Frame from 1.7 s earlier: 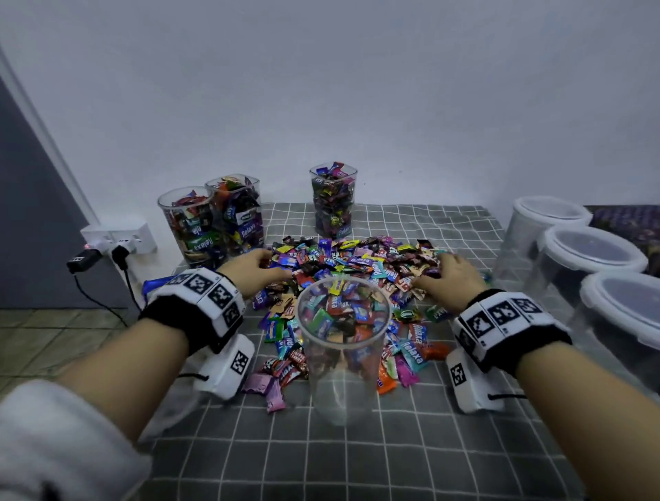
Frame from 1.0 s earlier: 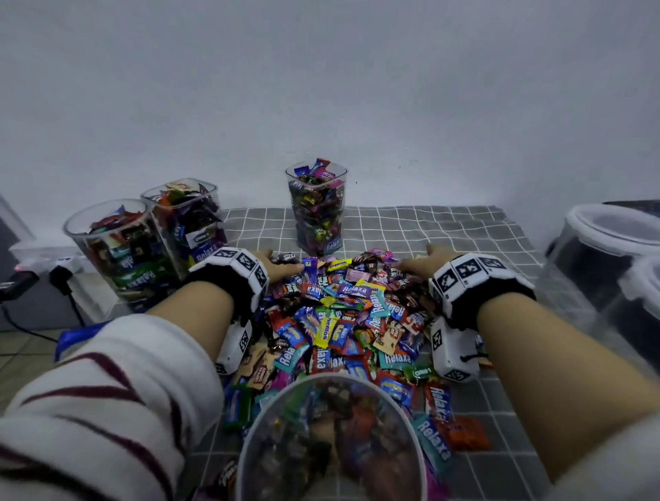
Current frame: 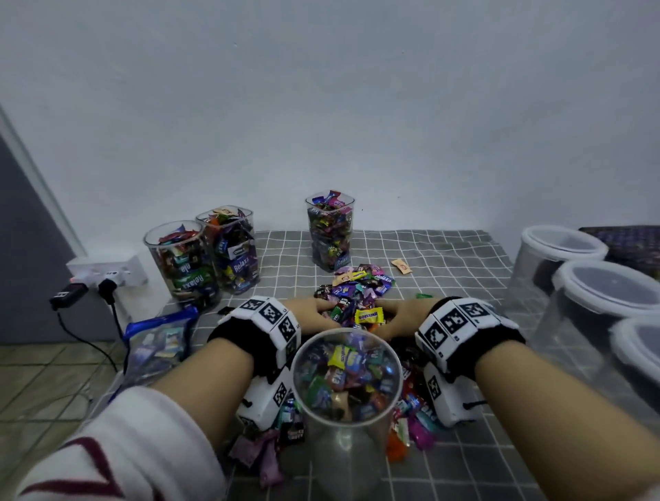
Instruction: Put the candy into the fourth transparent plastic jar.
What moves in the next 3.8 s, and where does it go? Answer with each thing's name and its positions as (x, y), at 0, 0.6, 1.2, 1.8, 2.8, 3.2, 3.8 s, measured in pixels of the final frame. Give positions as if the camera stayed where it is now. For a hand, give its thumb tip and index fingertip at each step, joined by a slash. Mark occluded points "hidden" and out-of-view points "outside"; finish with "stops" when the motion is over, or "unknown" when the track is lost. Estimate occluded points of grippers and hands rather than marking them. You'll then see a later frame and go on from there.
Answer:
pile of wrapped candies: (353, 325) (356, 335) (360, 368) (360, 368) (360, 368) (355, 350) (352, 344)
handful of candies with red wrapper: hidden hidden (319, 281) (330, 268) (346, 461) stops
handful of candies with green wrapper: hidden hidden (376, 289) (346, 497) hidden hidden hidden
left hand: (347, 331)/(336, 306) (316, 312)/(323, 307) (308, 286)/(321, 280) (316, 274)/(328, 267) (277, 306)/(296, 278) (304, 419)/(296, 340) (312, 366)/(311, 362)
right hand: (365, 337)/(373, 302) (405, 322)/(390, 321) (387, 298)/(380, 296) (340, 402)/(336, 295) (388, 444)/(383, 313) (394, 397)/(400, 303) (386, 371)/(378, 340)

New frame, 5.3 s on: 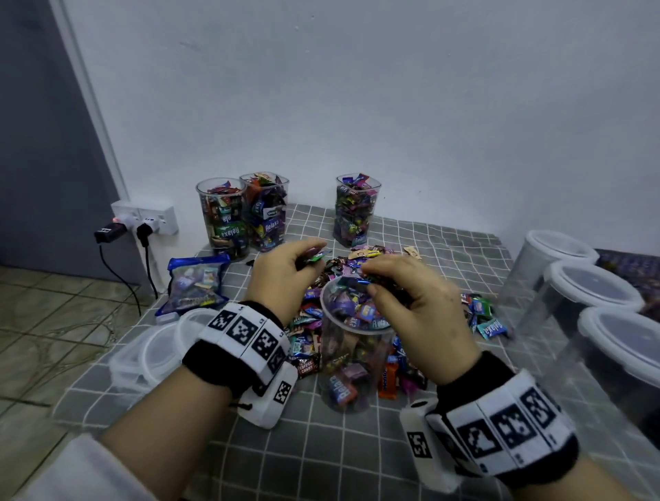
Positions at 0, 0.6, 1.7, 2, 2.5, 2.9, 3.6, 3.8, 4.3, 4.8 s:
pile of wrapped candies: (361, 305) (361, 305) (361, 305) (361, 305) (361, 305) (372, 300) (369, 301) (368, 301) (368, 303) (386, 315)
handful of candies with green wrapper: (311, 258) (336, 242) (345, 363) stops
left hand: (322, 260)/(324, 238) (350, 248)/(355, 218) (389, 289)/(409, 273) (379, 285)/(410, 275) (326, 291)/(326, 260) unknown
right hand: (372, 285)/(360, 269) (376, 300)/(358, 292) (361, 347)/(377, 276) (357, 348)/(376, 277) (396, 350)/(404, 275) (377, 352)/(377, 288) (368, 337)/(369, 316) (379, 326)/(375, 319) (391, 309)/(385, 309) (409, 281)/(404, 277)

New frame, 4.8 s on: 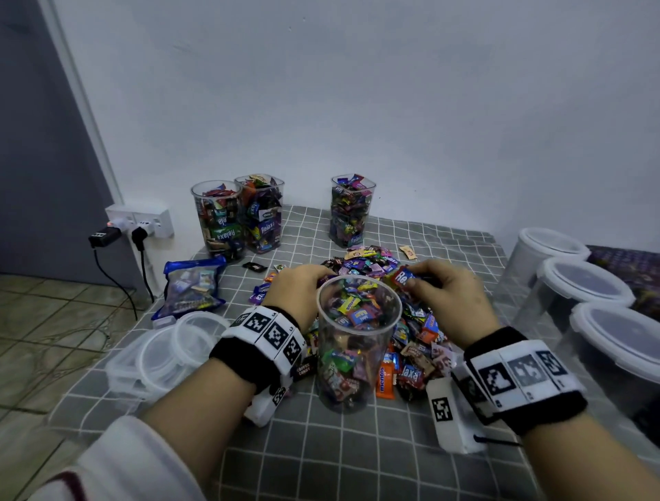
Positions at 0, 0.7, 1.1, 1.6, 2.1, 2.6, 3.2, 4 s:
handful of candies with dark blue wrapper: hidden (316, 252) (341, 258) (354, 280) (347, 367) hidden hidden hidden
left hand: (339, 283)/(337, 277) (335, 255)/(332, 251) (360, 267)/(362, 260) (374, 291)/(379, 249) (345, 274)/(356, 250) (280, 374)/(308, 304) (309, 359)/(319, 308) (306, 307)/(314, 309)
right hand: (404, 281)/(399, 276) (374, 290)/(363, 275) (349, 356)/(374, 264) (352, 353)/(362, 288) (356, 365)/(364, 297) (416, 379)/(397, 304) (399, 362)/(380, 302) (396, 332)/(385, 322)

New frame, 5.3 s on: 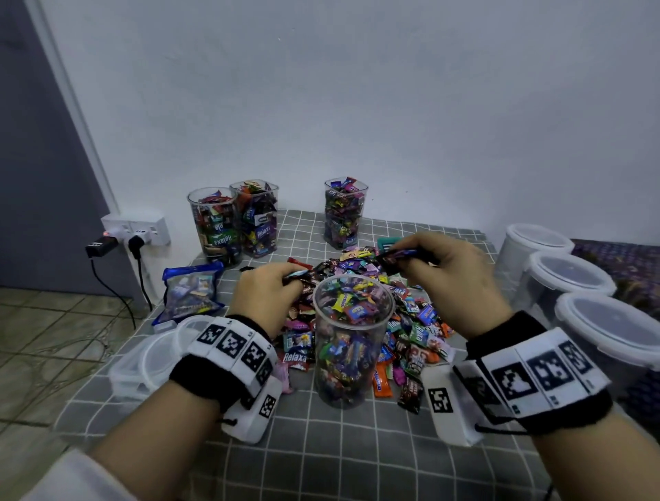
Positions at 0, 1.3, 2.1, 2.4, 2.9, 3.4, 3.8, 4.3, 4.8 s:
pile of wrapped candies: (366, 310) (366, 310) (366, 310) (349, 289) (346, 289) (337, 292) (334, 288) (345, 297) (350, 296)
handful of mixed candies: (297, 276) (352, 301) hidden hidden hidden hidden hidden hidden hidden
left hand: (298, 278)/(305, 266) (346, 298)/(359, 290) (307, 265)/(297, 249) (304, 287)/(282, 266) (309, 297)/(288, 280) (306, 291)/(288, 270) (307, 271)/(283, 264) (313, 297)/(317, 280) (311, 282)/(311, 276)
right hand: (401, 260)/(385, 252) (348, 341)/(371, 260) (387, 274)/(391, 252) (400, 264)/(414, 250) (362, 253)/(385, 237) (337, 263)/(339, 251) (342, 281)/(345, 273) (366, 298)/(355, 278) (378, 280)/(370, 277)

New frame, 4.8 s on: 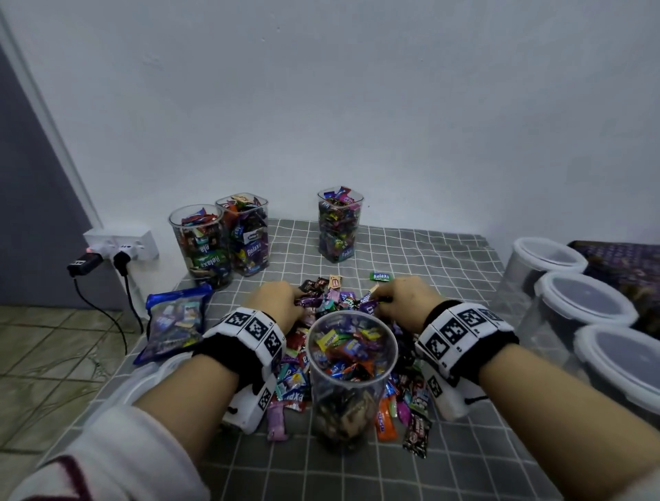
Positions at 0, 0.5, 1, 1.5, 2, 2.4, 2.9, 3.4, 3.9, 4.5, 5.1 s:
pile of wrapped candies: (349, 336) (352, 354) (370, 388) (370, 388) (370, 388) (370, 388) (370, 388) (366, 360) (363, 353) (365, 361) (373, 378)
handful of candies with purple wrapper: hidden (304, 302) (301, 304) (306, 305) (300, 282) (353, 298) (347, 398) hidden hidden hidden hidden
handful of mixed candies: hidden (391, 309) (397, 297) (364, 309) (347, 411) hidden hidden hidden hidden hidden hidden
left hand: (306, 308)/(305, 299) (315, 307)/(314, 294) (312, 310)/(311, 295) (316, 312)/(317, 296) (311, 296)/(311, 270) (362, 320)/(369, 295) (375, 329)/(386, 305) (281, 394)/(298, 323) (297, 374)/(310, 321) (303, 340)/(302, 338) (306, 327)/(304, 329)
right hand: (378, 305)/(369, 299) (387, 315)/(381, 306) (400, 299)/(390, 287) (370, 309)/(350, 284) (347, 344)/(336, 298) (343, 400)/(362, 306) (349, 407)/(374, 289) (414, 428)/(388, 324) (389, 402)/(375, 326) (401, 350)/(381, 343) (408, 329)/(398, 324)

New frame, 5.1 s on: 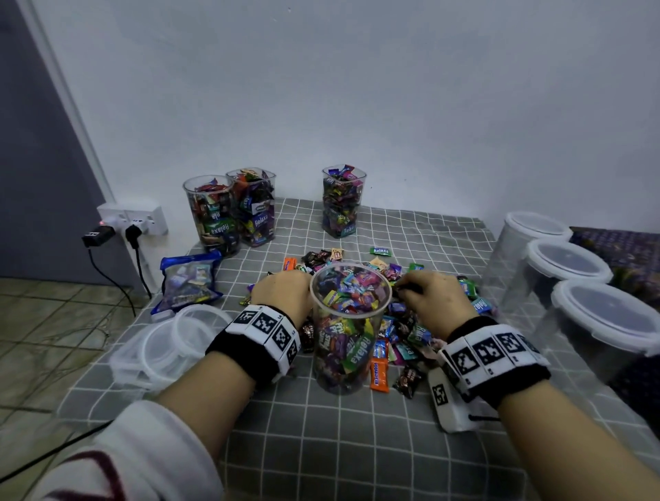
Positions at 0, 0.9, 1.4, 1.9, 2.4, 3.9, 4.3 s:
handful of candies with teal wrapper: hidden hidden hidden (333, 241) (338, 322) stops
left hand: (309, 283)/(307, 287) (305, 281)/(304, 283) (317, 282)/(313, 285) (328, 252)/(335, 238) (354, 266)/(352, 256) (326, 291)/(299, 277) (314, 297)/(310, 299)
right hand: (402, 288)/(394, 285) (350, 272)/(343, 252) (342, 334)/(360, 263) (341, 332)/(361, 265) (340, 330)/(362, 265) (393, 299)/(416, 303) (377, 317)/(380, 294)

